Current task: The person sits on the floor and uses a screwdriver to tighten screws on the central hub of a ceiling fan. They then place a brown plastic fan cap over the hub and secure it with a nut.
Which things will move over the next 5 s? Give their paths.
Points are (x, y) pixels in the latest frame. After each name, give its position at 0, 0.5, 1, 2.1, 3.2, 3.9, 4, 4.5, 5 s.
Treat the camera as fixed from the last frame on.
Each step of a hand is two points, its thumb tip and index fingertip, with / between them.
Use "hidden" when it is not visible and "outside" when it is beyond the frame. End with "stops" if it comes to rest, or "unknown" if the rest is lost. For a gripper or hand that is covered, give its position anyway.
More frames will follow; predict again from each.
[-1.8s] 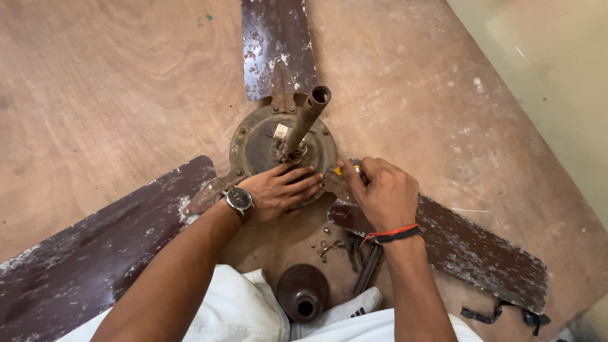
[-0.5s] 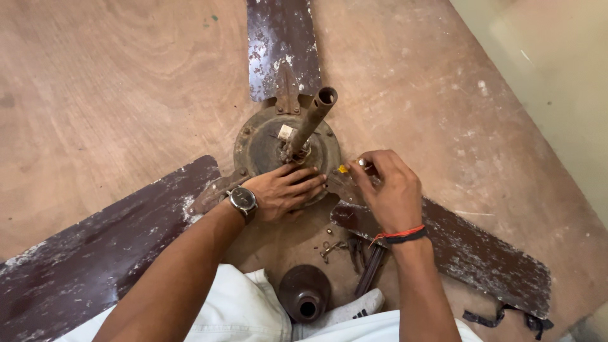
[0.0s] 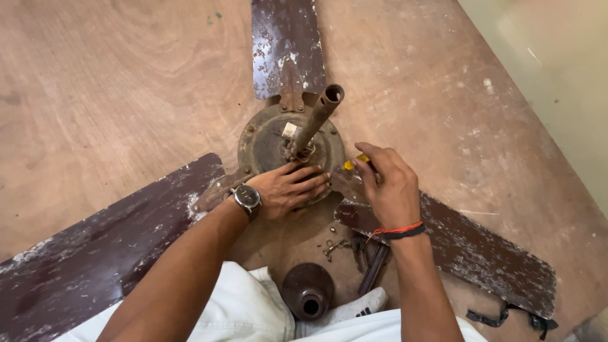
yellow-handled screwdriver: (354, 162) (355, 163) (354, 165) (356, 166) (355, 166) (353, 171) (349, 176) (346, 179) (366, 173)
right hand: (356, 162)/(361, 144) (362, 161)/(363, 141) (358, 160)/(369, 158) (359, 157)/(364, 146) (354, 162)/(363, 156) (354, 169)/(360, 161) (350, 171)/(354, 165) (346, 178)/(350, 169) (366, 168)/(370, 163)

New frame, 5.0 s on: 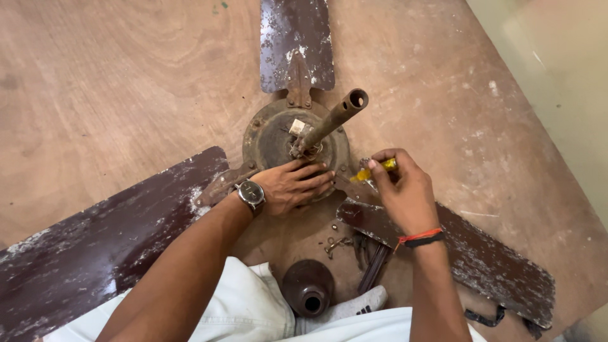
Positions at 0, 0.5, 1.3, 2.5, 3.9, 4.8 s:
yellow-handled screwdriver: (371, 171) (366, 166) (338, 204) hidden (365, 217) (365, 184)
small metal screw: (334, 226) (334, 226) (334, 226) hidden (366, 175) (344, 173)
right hand: (371, 166)/(375, 161) (367, 162)/(374, 157) (328, 209)/(338, 201) (333, 224)/(335, 230) (380, 174)/(360, 176) (341, 181)/(341, 169)

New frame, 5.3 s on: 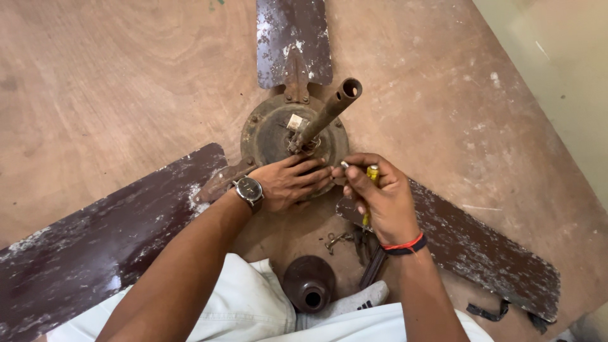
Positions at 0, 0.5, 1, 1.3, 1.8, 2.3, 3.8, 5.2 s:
yellow-handled screwdriver: (370, 195) (378, 200) (382, 193) (377, 188) (353, 180) (345, 179) (349, 179) (349, 181)
small metal screw: (344, 164) (389, 155) (378, 149) (353, 153) hidden hidden hidden hidden
right hand: (353, 169)/(349, 159) (407, 156)/(384, 159) (394, 153)/(380, 150) (359, 163)/(356, 153) (342, 182)/(341, 170) (344, 185)/(342, 175) (342, 184)/(340, 171) (340, 183)/(344, 173)

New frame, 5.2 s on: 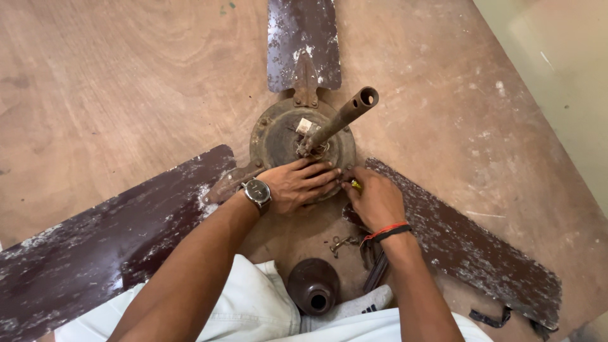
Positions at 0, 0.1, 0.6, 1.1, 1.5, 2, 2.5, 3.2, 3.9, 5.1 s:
yellow-handled screwdriver: (355, 184) (355, 184) (352, 185) (383, 172) (372, 176) (371, 174) (365, 174) (361, 175) (355, 174) (355, 174)
right hand: (347, 186)/(351, 176) (347, 185)/(351, 175) (347, 187)/(347, 174) (381, 154)/(372, 148) (367, 172)/(370, 160) (373, 172)/(376, 159) (365, 173)/(369, 163) (359, 177)/(366, 151) (360, 180)/(362, 152) (367, 171)/(362, 160)

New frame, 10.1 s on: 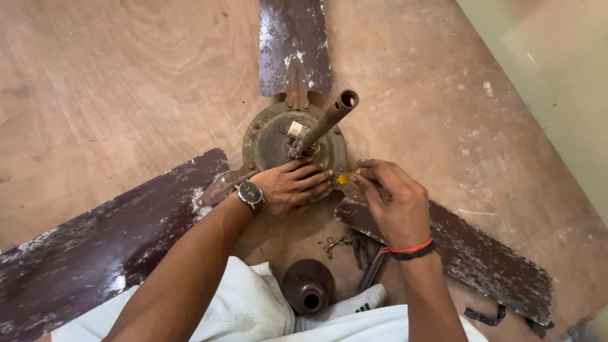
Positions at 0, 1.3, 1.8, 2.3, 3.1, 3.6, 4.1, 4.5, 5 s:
right hand: (355, 177)/(363, 169) (362, 178)/(371, 168) (354, 177)/(366, 167) (358, 176)/(364, 166) (352, 179)/(364, 171) (350, 176)/(368, 173) (354, 178)/(349, 161) (354, 176)/(355, 159) (347, 182)/(352, 167)

